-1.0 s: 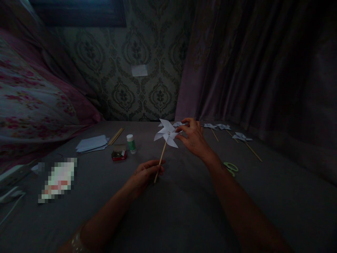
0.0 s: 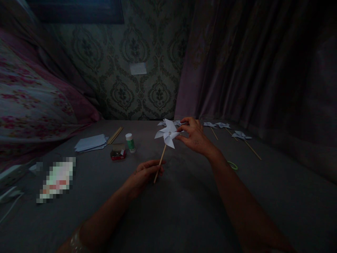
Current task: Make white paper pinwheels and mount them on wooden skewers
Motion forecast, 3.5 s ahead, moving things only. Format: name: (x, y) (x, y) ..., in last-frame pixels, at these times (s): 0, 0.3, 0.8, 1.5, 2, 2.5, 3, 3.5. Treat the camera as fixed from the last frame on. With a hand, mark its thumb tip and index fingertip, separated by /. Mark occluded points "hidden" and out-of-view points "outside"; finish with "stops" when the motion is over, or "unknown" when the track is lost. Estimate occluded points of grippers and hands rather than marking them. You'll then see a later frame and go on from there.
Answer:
white paper pinwheel on wooden skewer: (169, 135) (169, 135) (169, 135) (168, 135) (150, 129) (143, 126) (167, 129) (223, 124)
left hand: (162, 166)/(165, 164) (162, 166)/(165, 164) (162, 166)/(165, 164) (163, 167)/(166, 164) (157, 160)/(159, 155) (158, 157)/(158, 153) (163, 161)/(164, 159) (160, 163)/(161, 160)
right hand: (176, 137)/(176, 134) (176, 137)/(176, 134) (177, 138)/(176, 134) (177, 137)/(175, 131) (178, 155)/(171, 153) (157, 165)/(158, 163) (183, 164)/(182, 164) (234, 149)/(233, 150)

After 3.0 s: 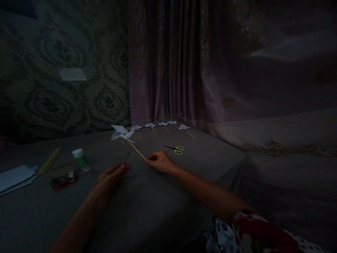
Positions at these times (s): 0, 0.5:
white paper pinwheel on wooden skewer: (124, 136) (170, 123)
right hand: (146, 161)/(146, 162) (181, 139)/(180, 140)

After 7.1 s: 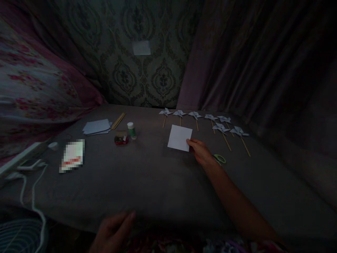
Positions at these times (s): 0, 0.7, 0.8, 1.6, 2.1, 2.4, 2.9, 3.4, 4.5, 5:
white paper square: (180, 138) (175, 130) (173, 128) (170, 124) (166, 125) (162, 126) (168, 127) (163, 127) (153, 128) (156, 127)
green-handled scissors: (217, 157) (217, 157) (217, 157) (217, 157) (217, 157) (217, 157) (217, 157) (217, 157) (211, 154) (189, 125)
right hand: (185, 141)/(185, 140) (179, 135)/(178, 134) (178, 133)/(177, 132) (179, 129)/(174, 124) (172, 137)/(168, 127) (172, 135)/(170, 127) (173, 131)/(172, 132) (194, 133)/(192, 133) (216, 161)/(221, 164) (185, 128)/(186, 133)

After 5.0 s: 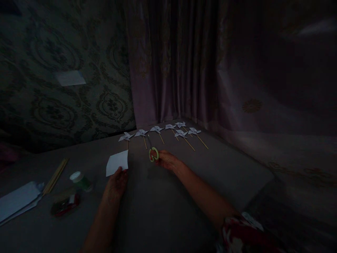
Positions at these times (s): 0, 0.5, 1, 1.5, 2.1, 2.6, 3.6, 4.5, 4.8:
white paper square: (117, 163) (123, 146) (120, 147) (123, 150) (119, 152) (122, 153) (125, 152) stops
green-handled scissors: (152, 149) (147, 155) (140, 167) (140, 166) (146, 159) (144, 163) (140, 174) stops
left hand: (123, 169)/(121, 168) (130, 153)/(126, 155) (127, 156)/(124, 157) (130, 158)/(125, 159) (127, 160)/(124, 160) (131, 159)/(126, 160) (133, 161)/(128, 159) stops
right hand: (149, 153)/(152, 157) (142, 161)/(147, 161) (137, 171)/(142, 170) (140, 170)/(146, 163) (142, 164)/(147, 163) (141, 167)/(147, 167) (140, 177)/(144, 176) (140, 176)/(147, 178) (140, 177)/(147, 177)

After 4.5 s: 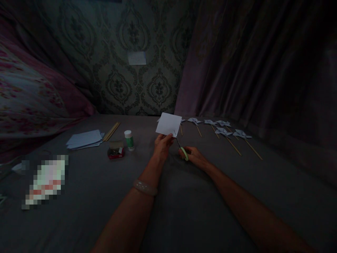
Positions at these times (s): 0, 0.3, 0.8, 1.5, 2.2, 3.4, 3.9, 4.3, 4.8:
green-handled scissors: (180, 147) (180, 147) (180, 147) (180, 147) (181, 146) (180, 146) (179, 146) (181, 148) (198, 136)
left hand: (174, 134)/(170, 131) (174, 134)/(170, 132) (174, 134)/(170, 132) (174, 134)/(169, 133) (176, 135)/(171, 133) (173, 135)/(169, 134) (172, 133)/(169, 134) (167, 132)/(162, 135) (170, 134)/(167, 132)
right hand: (177, 152)/(181, 157) (177, 152)/(181, 156) (177, 152)/(181, 156) (176, 152)/(181, 155) (177, 150)/(181, 153) (176, 150)/(180, 153) (176, 151)/(180, 153) (177, 151)/(180, 152) (191, 137)/(191, 141)

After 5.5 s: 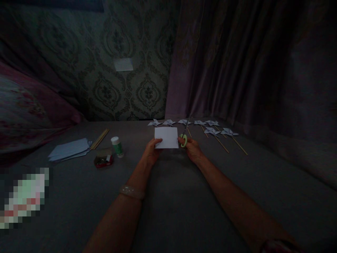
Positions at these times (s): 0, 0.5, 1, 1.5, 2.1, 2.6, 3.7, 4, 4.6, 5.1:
white paper square: (166, 138) (168, 140) (171, 137) (173, 133) (170, 132) (153, 125) (156, 125) stops
green-handled scissors: (185, 136) (186, 136) (187, 134) (189, 134) (187, 134) (171, 147) stops
left hand: (163, 140)/(161, 137) (165, 141)/(164, 139) (164, 139)/(161, 141) (171, 141)/(167, 142) (172, 141)/(169, 145) (157, 135)/(155, 137) (160, 134)/(158, 136) stops
right hand: (178, 139)/(179, 140) (179, 140)/(181, 140) (179, 138)/(182, 136) (182, 136)/(186, 136) (180, 137)/(183, 136) (166, 151)/(168, 151) (164, 153)/(169, 159) stops

